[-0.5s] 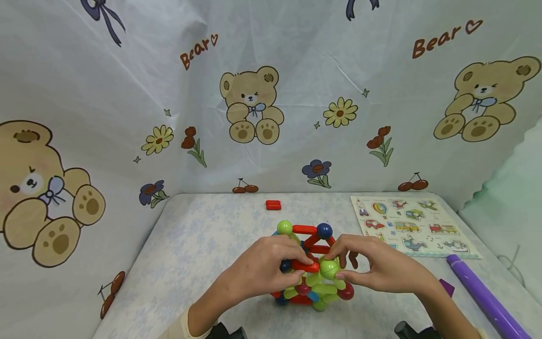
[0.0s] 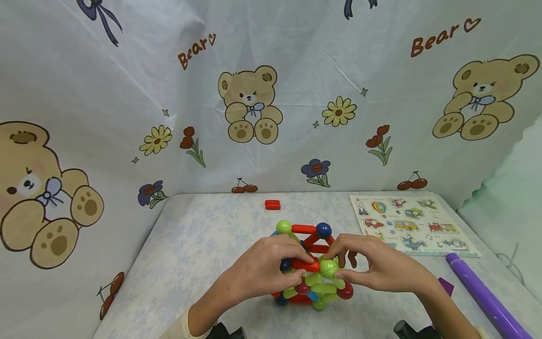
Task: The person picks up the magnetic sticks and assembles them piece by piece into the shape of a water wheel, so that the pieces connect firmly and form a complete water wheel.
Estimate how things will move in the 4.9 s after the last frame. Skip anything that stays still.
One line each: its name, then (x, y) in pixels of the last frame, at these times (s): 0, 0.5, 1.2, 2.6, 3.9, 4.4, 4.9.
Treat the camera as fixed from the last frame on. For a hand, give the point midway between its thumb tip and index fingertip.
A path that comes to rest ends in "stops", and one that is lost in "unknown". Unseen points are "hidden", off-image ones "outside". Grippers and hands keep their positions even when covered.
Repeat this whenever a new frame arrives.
red magnetic stick: (273, 207) (273, 207) (273, 209) (284, 246) stops
left hand: (311, 270) (278, 211) (278, 213) (287, 243) (286, 252) (286, 241) (286, 240)
right hand: (336, 270) (336, 270) (335, 270) (335, 270) (335, 270) (338, 217) (291, 200)

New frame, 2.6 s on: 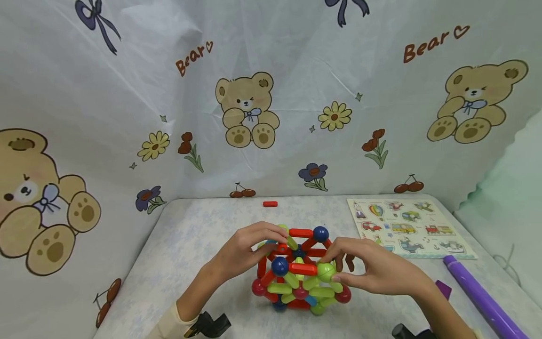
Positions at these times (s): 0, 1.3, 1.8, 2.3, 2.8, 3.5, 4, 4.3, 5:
red magnetic stick: (270, 204) (270, 204) (270, 204) (270, 204) (268, 202) (305, 184) (334, 221) (330, 243) (322, 246)
left hand: (284, 247) (283, 255) (284, 244) (284, 244) (283, 243) (284, 242) (284, 236) stops
right hand: (332, 272) (333, 272) (335, 219) (289, 203) (273, 209) (308, 191) (336, 229) (331, 249) (327, 254)

